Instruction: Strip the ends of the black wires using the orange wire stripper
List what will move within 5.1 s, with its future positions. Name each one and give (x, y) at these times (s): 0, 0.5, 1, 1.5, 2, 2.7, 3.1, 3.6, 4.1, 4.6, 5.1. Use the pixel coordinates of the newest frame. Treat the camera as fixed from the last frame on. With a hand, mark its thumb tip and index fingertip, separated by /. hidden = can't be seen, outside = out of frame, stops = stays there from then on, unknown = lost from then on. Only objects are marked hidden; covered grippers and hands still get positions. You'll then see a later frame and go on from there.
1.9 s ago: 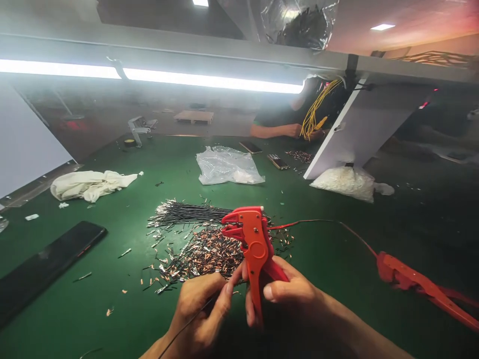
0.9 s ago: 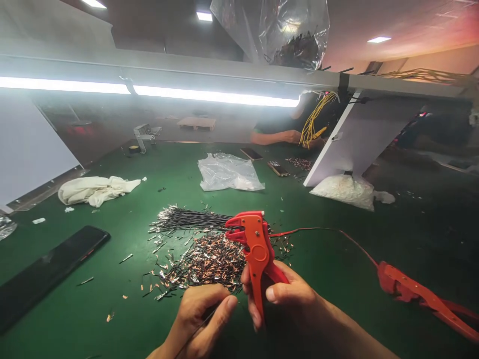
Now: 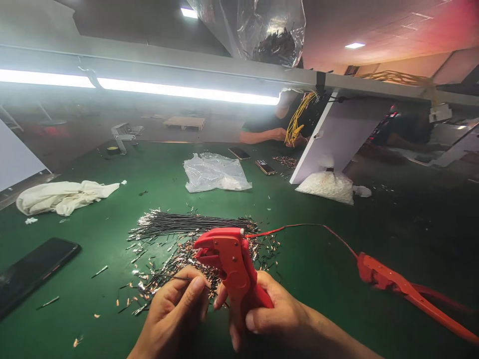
orange wire stripper: (238, 280) (243, 276) (239, 280) (241, 266) (239, 277) (239, 284) (238, 291) (238, 291) (238, 293) (237, 297) (242, 290)
black wire with metal terminal: (182, 279) (186, 280) (181, 283) (169, 267) (130, 262) (127, 273) (132, 273) (131, 271) (126, 275) (124, 278) (113, 289)
left hand: (206, 278)/(206, 298) (206, 278)/(204, 296) (209, 279)/(204, 298) (195, 266)/(194, 279) (159, 254)/(169, 257) (163, 264)/(173, 262) (165, 265)/(175, 266) (166, 263)/(173, 266) (167, 266)/(171, 267) (170, 268)/(172, 269) (159, 272)/(163, 270)
right hand: (248, 331)/(216, 306) (250, 328)/(215, 296) (248, 328)/(213, 298) (254, 314)/(223, 298) (249, 325)/(225, 310) (251, 330)/(224, 320) (252, 340)/(224, 330) (253, 342)/(222, 330) (250, 340)/(226, 332) (249, 346)/(228, 343) (258, 341)/(225, 334)

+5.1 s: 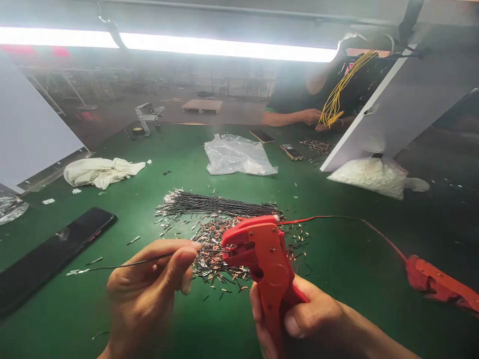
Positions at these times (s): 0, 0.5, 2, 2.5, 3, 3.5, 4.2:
orange wire stripper: (274, 278) (277, 281) (280, 286) (274, 289) (272, 284) (274, 288) (273, 282)
black wire with metal terminal: (146, 261) (145, 265) (144, 282) (138, 284) (138, 289) (141, 280) (153, 271)
left hand: (190, 250)/(193, 248) (196, 250)/(198, 250) (204, 265)/(205, 266) (204, 264)/(209, 271) (204, 265)/(212, 270) (203, 261)/(209, 268) (205, 257)/(209, 266)
right hand: (295, 335)/(256, 319) (297, 343)/(258, 325) (292, 346)/(262, 330) (288, 341)/(261, 330) (278, 342)/(257, 329) (276, 343)/(254, 331) (265, 334)/(275, 336)

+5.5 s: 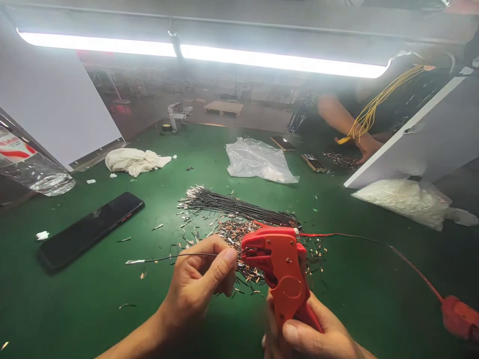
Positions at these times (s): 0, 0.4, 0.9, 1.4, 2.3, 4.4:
black wire with metal terminal: (186, 254) (186, 254) (190, 249) (192, 249) (195, 249) (195, 253)
left hand: (235, 250)/(230, 278) (235, 250)/(229, 277) (234, 246)/(229, 269) (235, 248)/(230, 270) (239, 248)/(237, 259) (238, 243)/(235, 251)
right hand: (290, 338)/(282, 348) (300, 350)/(287, 353) (289, 329)/(282, 326) (292, 330)/(279, 343) (295, 340)/(276, 336) unknown

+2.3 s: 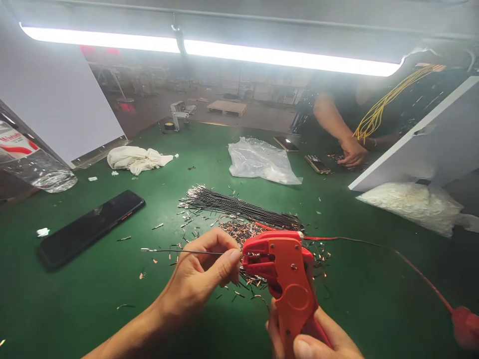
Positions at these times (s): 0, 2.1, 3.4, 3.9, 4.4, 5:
orange wire stripper: (294, 294) hidden (290, 299) (298, 288) (306, 278) (298, 291)
left hand: (241, 251)/(238, 263) (239, 246)/(236, 254) (237, 246)/(225, 260) (235, 255)/(223, 269) (208, 230)/(183, 308) (234, 257)/(247, 261)

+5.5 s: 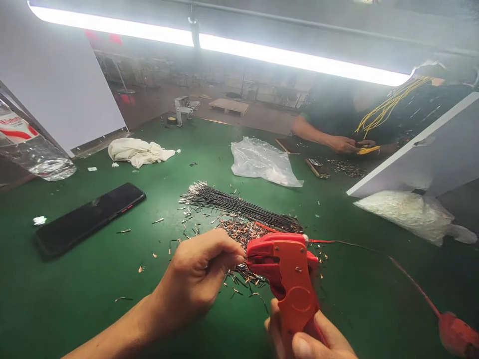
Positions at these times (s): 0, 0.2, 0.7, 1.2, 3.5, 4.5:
orange wire stripper: (297, 296) (296, 299) (293, 298) (294, 295) (296, 291) (289, 284)
left hand: (234, 254)/(241, 269) (235, 254)/(239, 270) (236, 251)/(237, 266) (235, 248)/(231, 261) (241, 248)/(244, 259) (232, 245)/(238, 254)
right hand: (296, 348)/(280, 336) (297, 352)/(289, 347) (301, 356)/(276, 351) (303, 349)/(272, 340) (288, 325)/(276, 333) (292, 320)/(271, 335)

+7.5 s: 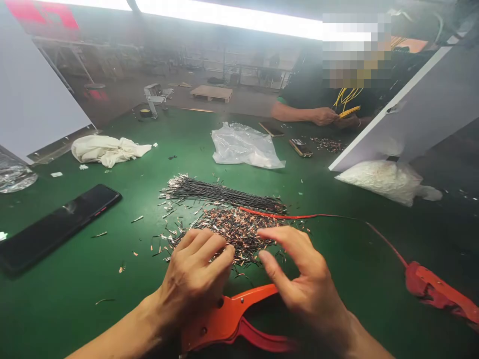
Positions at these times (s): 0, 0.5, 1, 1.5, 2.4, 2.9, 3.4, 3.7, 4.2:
left hand: (222, 251)/(234, 254) (237, 272)/(244, 270) (238, 277)/(247, 280) (246, 290)/(240, 306) (231, 276)/(245, 271) (242, 275)/(240, 258) (218, 259)/(235, 255) (230, 267)/(234, 264) (235, 272)/(224, 292)
right hand: (268, 252)/(262, 241) (269, 262)/(263, 263) (265, 263)/(260, 269) (266, 264)/(261, 272) (265, 245)/(252, 251) (260, 267)/(242, 264) (275, 261)/(256, 261) (283, 255)/(267, 254) (270, 273)/(254, 275)

